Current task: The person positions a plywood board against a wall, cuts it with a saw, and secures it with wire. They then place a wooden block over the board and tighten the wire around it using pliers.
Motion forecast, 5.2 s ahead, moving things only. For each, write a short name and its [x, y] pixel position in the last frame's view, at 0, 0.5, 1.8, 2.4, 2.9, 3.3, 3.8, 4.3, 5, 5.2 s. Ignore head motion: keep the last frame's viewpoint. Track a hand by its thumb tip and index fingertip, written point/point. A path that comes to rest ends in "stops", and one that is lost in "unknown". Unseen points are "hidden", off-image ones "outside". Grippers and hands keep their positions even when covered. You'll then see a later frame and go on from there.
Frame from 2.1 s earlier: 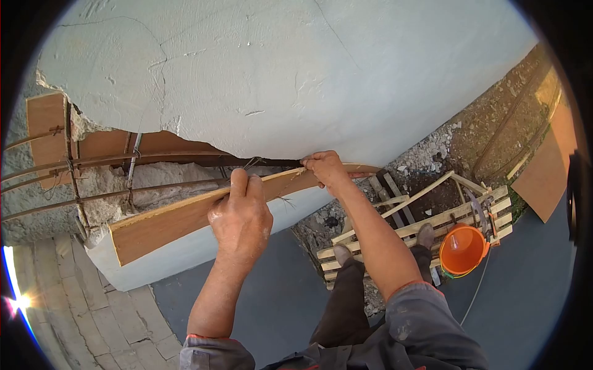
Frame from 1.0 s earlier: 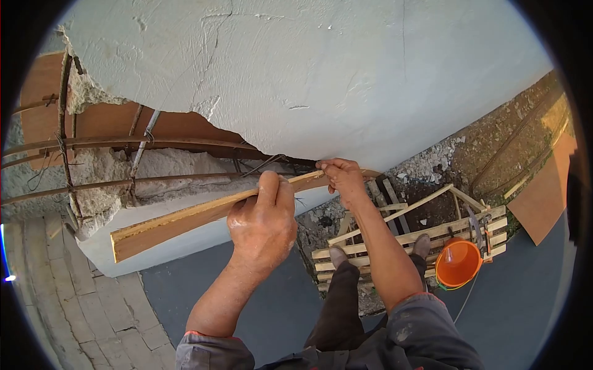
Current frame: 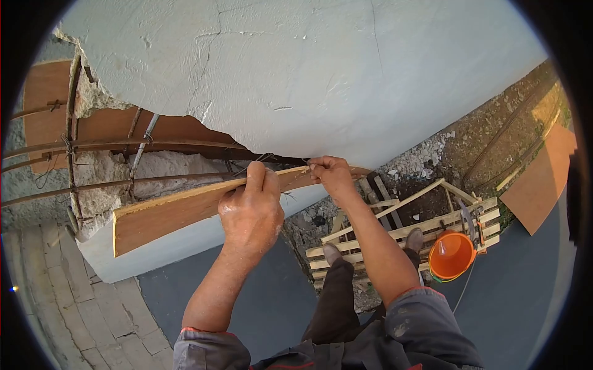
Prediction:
long plywood board: [197, 206] [198, 204] [197, 203] [195, 201] [192, 204] [191, 206] [187, 208] [262, 188] stops
thin tie wire: [308, 168] [308, 169] [303, 171] [302, 171] [299, 173] [298, 174] [301, 172] [295, 171] [294, 184] [294, 176]
left hand: [263, 193]/[267, 178] [261, 189]/[266, 179] [260, 184]/[264, 177] [257, 187]/[262, 180] [260, 184]/[265, 179] [262, 183]/[267, 175] [263, 179]/[265, 175] [267, 174]/[268, 170] stops
right hand: [311, 167]/[308, 164] [315, 164]/[314, 166] [309, 174]/[307, 170] [306, 178]/[307, 171] [313, 163]/[308, 164] [313, 162]/[305, 164] [310, 165]/[303, 165] [295, 175]/[298, 177] [302, 162]/[311, 169] [307, 160]/[310, 167]

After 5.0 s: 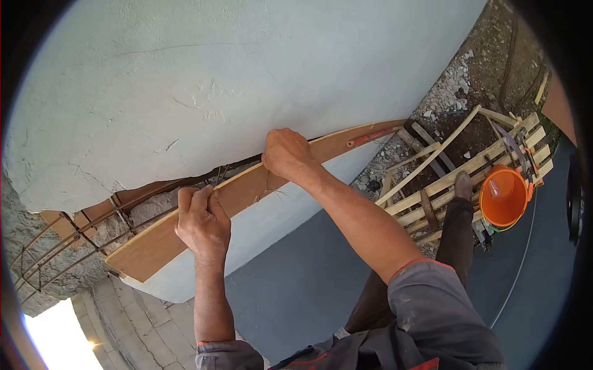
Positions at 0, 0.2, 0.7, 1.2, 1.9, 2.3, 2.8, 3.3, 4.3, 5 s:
long plywood board: [236, 194] [238, 193] [235, 194] [231, 190] [229, 187] [163, 221] [163, 221] [163, 221] [171, 204] [166, 208]
thin tie wire: [268, 179] [270, 170] [270, 174] [268, 181] [269, 184] [273, 193] [276, 196] [275, 196] [268, 201] [277, 201]
left hand: [211, 192]/[211, 190] [211, 192]/[211, 190] [207, 190]/[206, 188] [203, 184]/[203, 183] [202, 182]/[201, 180] [196, 208]/[191, 197] [259, 198]/[262, 194] [262, 194]/[263, 193] [260, 196]/[261, 195] [269, 192]/[268, 195]
right hand: [268, 155]/[281, 158] [276, 150]/[285, 154] [288, 162]/[279, 155] [275, 186]/[280, 181] [272, 196]/[278, 200] [271, 199]/[280, 202] [277, 200]/[283, 205] [169, 262]/[153, 270] [214, 224]/[209, 221] [211, 221]/[208, 219]

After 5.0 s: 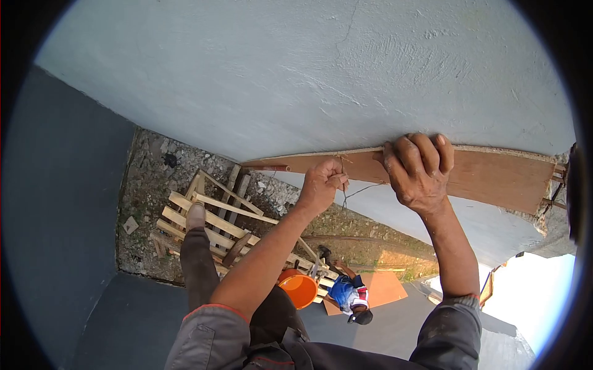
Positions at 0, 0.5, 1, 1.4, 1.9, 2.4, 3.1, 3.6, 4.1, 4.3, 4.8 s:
long plywood board: [463, 174] [475, 169] stops
thin tie wire: [346, 194] [348, 194] [343, 194] [346, 197] [348, 178] [345, 174] [355, 173] [356, 177] [361, 185] [351, 182] [352, 190]
left hand: [343, 176]/[343, 176] [347, 175]/[347, 177] [343, 180]/[345, 175] [349, 183]/[351, 173] [343, 186]/[346, 183] [341, 187]/[343, 183] [347, 171]/[344, 178] [360, 197]/[349, 194] [373, 192]/[364, 197] [353, 193]/[345, 195] [353, 197]/[346, 200]
right hand: [390, 157]/[393, 152] [389, 167]/[391, 160] [342, 203]/[339, 199] [341, 203]/[339, 203] [358, 188]/[360, 185] [355, 174]/[351, 175] [361, 182]/[362, 185] [348, 180]/[347, 188] [350, 184]/[345, 193] [347, 187]/[342, 193] [347, 195]/[341, 200]

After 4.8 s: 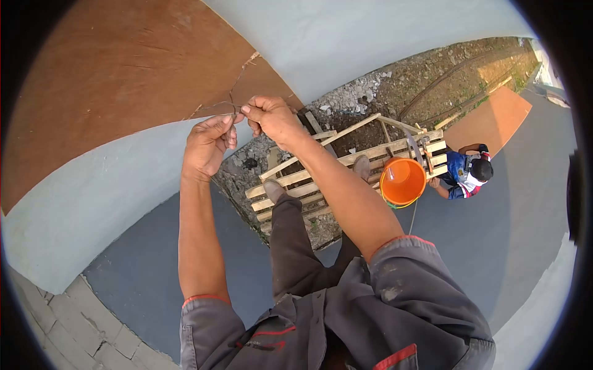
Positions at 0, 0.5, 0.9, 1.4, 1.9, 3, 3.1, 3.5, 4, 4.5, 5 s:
thin tie wire: [233, 107] [249, 114] [219, 103] [230, 96] [224, 101] [228, 100] [233, 99] [231, 106] [224, 121] [248, 102] [249, 113]
dark wooden block: [325, 184] [325, 184] [325, 184] [325, 184] [324, 179] [357, 87] [336, 52] [252, 59] [245, 59] [233, 54] [239, 68]
left hand: [230, 117]/[238, 120] [245, 103]/[245, 109] [231, 112]/[223, 122] [237, 102]/[244, 105] [233, 117]/[232, 111] [238, 117]/[215, 89] [238, 119]/[225, 94] [239, 122]/[240, 107] [229, 113]/[221, 112] [246, 103]/[255, 109] [243, 107]/[249, 107]
right hand: [243, 111]/[245, 120] [252, 124]/[256, 133] [348, 189]/[350, 189] [359, 184]/[361, 184] [321, 186]/[331, 179] [358, 104]/[370, 62] [334, 80]/[346, 22] [250, 96]/[234, 49] [246, 87]/[221, 39] [238, 84]/[219, 51] [245, 94]/[224, 59]

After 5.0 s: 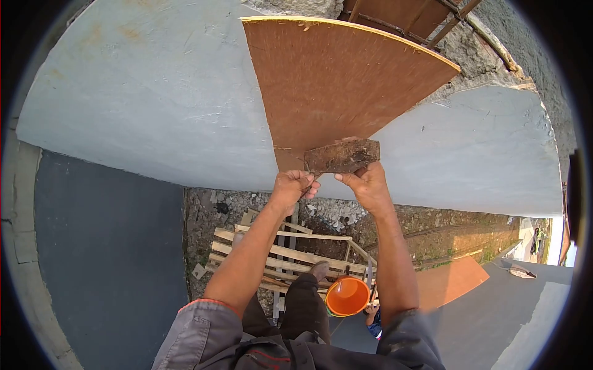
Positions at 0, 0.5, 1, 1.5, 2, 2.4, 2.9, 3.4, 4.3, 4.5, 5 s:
dark wooden block: [342, 156] [327, 149] [322, 149] stops
right hand: [338, 176]/[345, 146] [322, 167]/[334, 140] [318, 167]/[333, 148] [308, 185]/[309, 186] [313, 182]/[307, 184] [313, 180]/[306, 186] [312, 180]/[313, 179] [310, 183]/[309, 186] [312, 182]/[313, 183] stops

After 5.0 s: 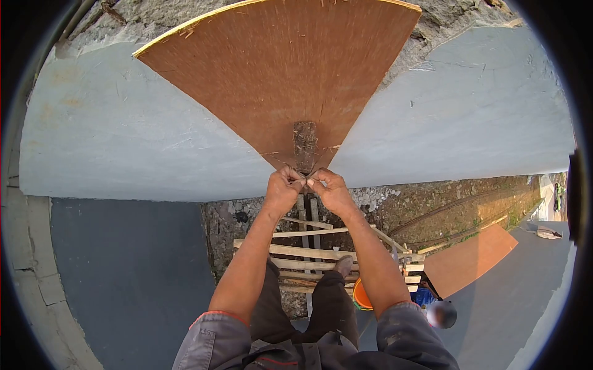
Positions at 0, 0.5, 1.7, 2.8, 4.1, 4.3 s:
left hand: [305, 182]/[301, 181] [302, 182]/[299, 181] [300, 179]/[293, 173] [297, 175]/[293, 174] [296, 173]/[297, 178] [298, 174]/[299, 178]

